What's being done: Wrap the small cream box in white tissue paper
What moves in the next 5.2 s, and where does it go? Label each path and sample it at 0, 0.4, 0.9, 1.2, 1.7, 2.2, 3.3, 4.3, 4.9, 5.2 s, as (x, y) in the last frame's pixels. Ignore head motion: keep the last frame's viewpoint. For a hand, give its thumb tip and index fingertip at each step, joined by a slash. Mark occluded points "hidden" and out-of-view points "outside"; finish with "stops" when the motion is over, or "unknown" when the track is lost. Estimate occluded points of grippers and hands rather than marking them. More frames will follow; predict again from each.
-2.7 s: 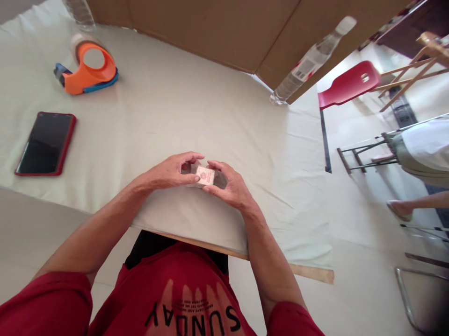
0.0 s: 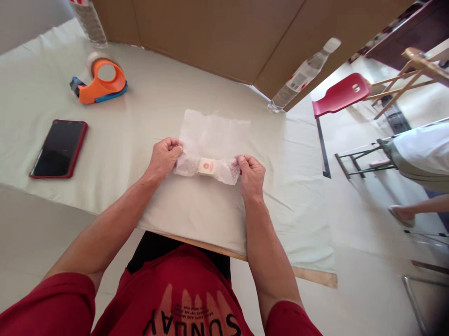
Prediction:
small cream box with red print: (207, 167) (207, 167) (210, 167) (223, 162) (264, 170) (261, 167) (209, 166) (209, 167) (212, 166) (210, 169)
white tissue paper: (211, 149) (211, 153) (209, 166) (209, 166) (209, 166) (209, 166) (209, 166) (209, 166) (213, 153) (211, 154)
left hand: (182, 148)/(181, 146) (197, 157)/(193, 138) (199, 171)/(201, 157) (206, 190)/(208, 157) (206, 192)/(208, 161) (203, 178)/(201, 156) (200, 185)/(203, 154) (192, 191)/(198, 189) (209, 164)/(203, 166) (210, 166)/(202, 168)
right hand: (240, 156)/(236, 159) (224, 163)/(229, 153) (214, 174)/(216, 164) (223, 170)/(227, 154) (255, 163)/(258, 152) (227, 166)/(226, 157) (214, 175)/(211, 155) (218, 171)/(219, 154) (220, 167)/(223, 163) (220, 168)/(223, 170)

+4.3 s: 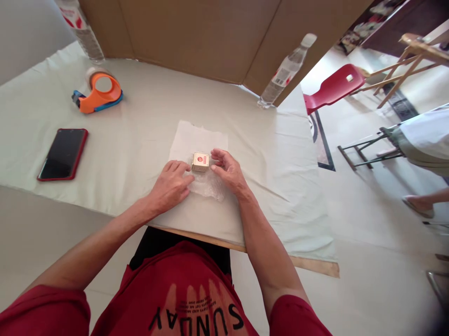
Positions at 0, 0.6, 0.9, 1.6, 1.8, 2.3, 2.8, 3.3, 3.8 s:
small cream box with red print: (201, 162) (203, 161) (202, 164) (199, 169) (197, 168) (193, 169) (192, 169) (195, 167) (201, 169)
white tissue paper: (199, 160) (202, 148) (200, 149) (201, 151) (200, 153) (198, 153) (201, 152) (207, 152) (211, 155)
left hand: (185, 186)/(192, 184) (199, 159)/(195, 162) (200, 160)/(193, 163) (196, 162)/(191, 162) (184, 158)/(183, 155) (179, 163)/(170, 161) (186, 165)/(181, 163) (191, 160)/(188, 158) (198, 166)/(201, 167)
right hand: (208, 166)/(210, 150) (210, 162)/(213, 158) (210, 162)/(214, 164) (200, 169)/(197, 166) (196, 173)/(194, 163) (196, 171)/(193, 166) (195, 171)/(193, 166) (194, 174)/(194, 153) (209, 172)/(204, 155)

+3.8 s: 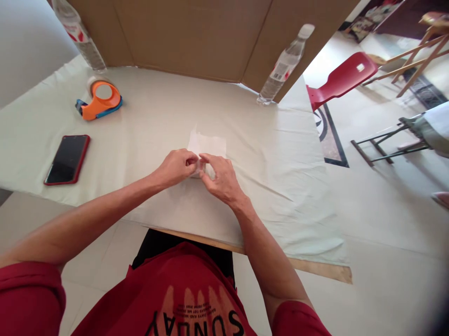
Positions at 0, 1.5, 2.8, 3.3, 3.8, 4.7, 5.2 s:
white tissue paper: (206, 155) (207, 156) (200, 153) (201, 153) (202, 153) (199, 167) (199, 174)
left hand: (194, 166)/(198, 167) (196, 166)/(201, 163) (198, 167)/(202, 154) (197, 166)/(203, 166) (198, 167)/(204, 166) (201, 165)/(195, 162) (190, 175)/(195, 166)
right hand: (205, 172)/(200, 155) (214, 164)/(219, 170) (205, 170)/(202, 163) (213, 152)/(213, 152) (201, 143)/(207, 145) (199, 161)/(194, 162) (201, 183)/(193, 167)

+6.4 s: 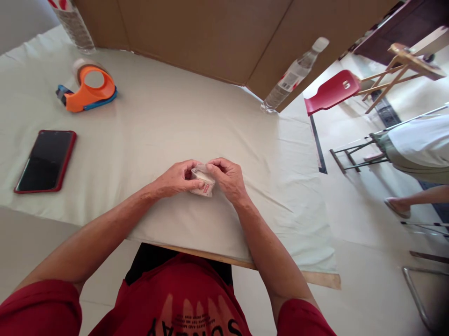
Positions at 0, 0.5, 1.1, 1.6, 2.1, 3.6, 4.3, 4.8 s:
left hand: (205, 184)/(206, 172) (204, 178)/(204, 174) (203, 175)/(202, 173) (203, 175)/(202, 173) (201, 174)/(201, 165) (200, 179)/(199, 158) (203, 180)/(201, 159) (202, 190)/(209, 162)
right hand: (208, 165)/(208, 169) (204, 180)/(202, 176) (202, 181)/(202, 173) (201, 180)/(201, 174) (198, 188)/(199, 173) (201, 186)/(204, 161) (203, 186)/(205, 163) (216, 169)/(215, 173)

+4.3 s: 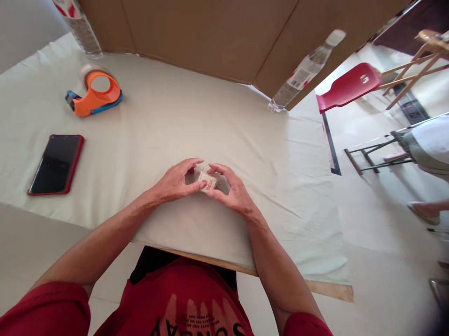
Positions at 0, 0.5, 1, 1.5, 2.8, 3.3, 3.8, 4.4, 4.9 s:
small cream box with red print: (206, 183) (210, 190) (208, 190) (211, 189) (212, 199) (209, 186) stops
white tissue paper: (206, 180) (209, 186) (207, 186) (211, 185) (210, 183) (217, 171) (215, 170) (207, 174) (210, 172)
left hand: (205, 184)/(204, 162) (204, 194)/(212, 165) (203, 192)/(210, 163) (204, 194)/(211, 165) (206, 182)/(211, 167) (204, 180)/(199, 171) (183, 165)/(184, 161) (179, 165)/(184, 156) (196, 172)/(203, 167)
right hand: (206, 190)/(207, 167) (219, 173)/(218, 176) (216, 182)/(213, 182) (223, 169)/(222, 175) (212, 176)/(219, 167) (226, 167)/(224, 168) (243, 164)/(248, 154) (228, 167)/(222, 161) (221, 174)/(218, 160)

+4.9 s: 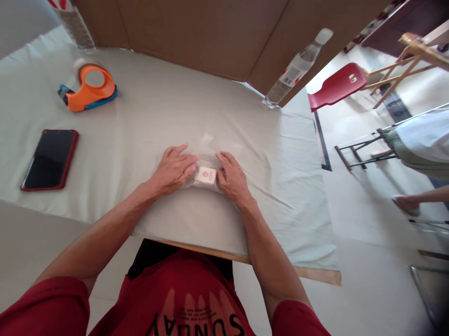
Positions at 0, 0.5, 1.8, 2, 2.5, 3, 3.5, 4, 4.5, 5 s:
small cream box with red print: (206, 176) (206, 176) (206, 176) (206, 176) (262, 163) (204, 167) stops
white tissue paper: (207, 166) (209, 164) (203, 167) (203, 167) (203, 167) (203, 167) (203, 167) (203, 167) (206, 155) (204, 153)
left hand: (193, 166)/(200, 162) (194, 165)/(199, 158) (196, 193)/(198, 159) (195, 185)/(198, 156) (195, 194)/(200, 169) (196, 195)/(202, 154) (195, 186)/(201, 155) (194, 181)/(200, 156) (198, 181)/(200, 162) (196, 164)/(191, 165)
right hand: (218, 169)/(214, 155) (227, 169)/(220, 178) (206, 182)/(207, 162) (198, 192)/(203, 163) (255, 162)/(270, 146) (209, 176)/(208, 155) (207, 176)/(208, 156) (204, 200)/(208, 188) (212, 177)/(208, 178) (214, 165)/(216, 168)

